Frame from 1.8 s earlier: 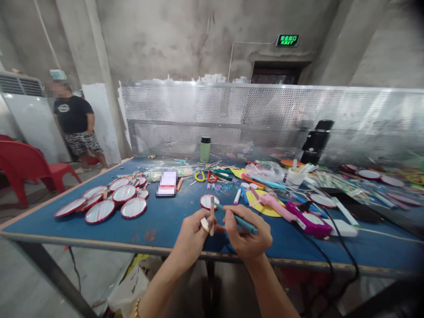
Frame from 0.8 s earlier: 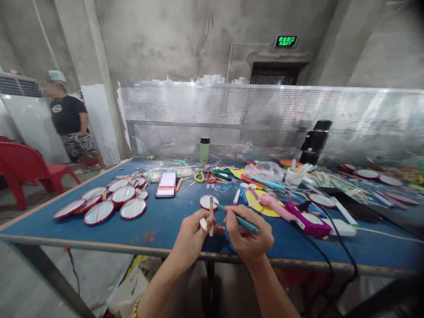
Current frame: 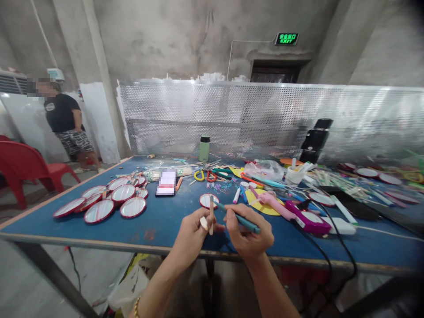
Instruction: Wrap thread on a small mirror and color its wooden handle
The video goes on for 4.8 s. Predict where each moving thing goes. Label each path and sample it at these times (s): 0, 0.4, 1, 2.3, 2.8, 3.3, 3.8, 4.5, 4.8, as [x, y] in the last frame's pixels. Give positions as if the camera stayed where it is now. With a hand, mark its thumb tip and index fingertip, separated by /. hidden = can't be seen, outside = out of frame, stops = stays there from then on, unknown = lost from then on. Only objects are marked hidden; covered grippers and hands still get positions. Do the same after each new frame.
teal marker: [239, 218] [235, 218] [235, 219] [236, 218] [240, 220] [238, 219] [288, 216] [238, 180] [232, 190]
right hand: [229, 212]/[225, 210] [228, 212]/[223, 211] [226, 213]/[222, 211] [229, 212]/[224, 211] [230, 212]/[225, 211] [229, 212]/[225, 211] [274, 211]/[273, 202] [231, 187]/[231, 182] [230, 191]/[229, 184]

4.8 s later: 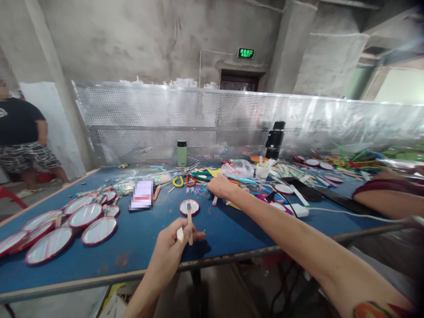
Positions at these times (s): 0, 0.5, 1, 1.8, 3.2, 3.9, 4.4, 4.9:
white marker with pink end: [215, 200] [215, 200] [216, 200] hidden [207, 216] [201, 222] stops
right hand: [208, 194]/[207, 187] [217, 189]/[218, 185] [217, 199]/[216, 201] unknown

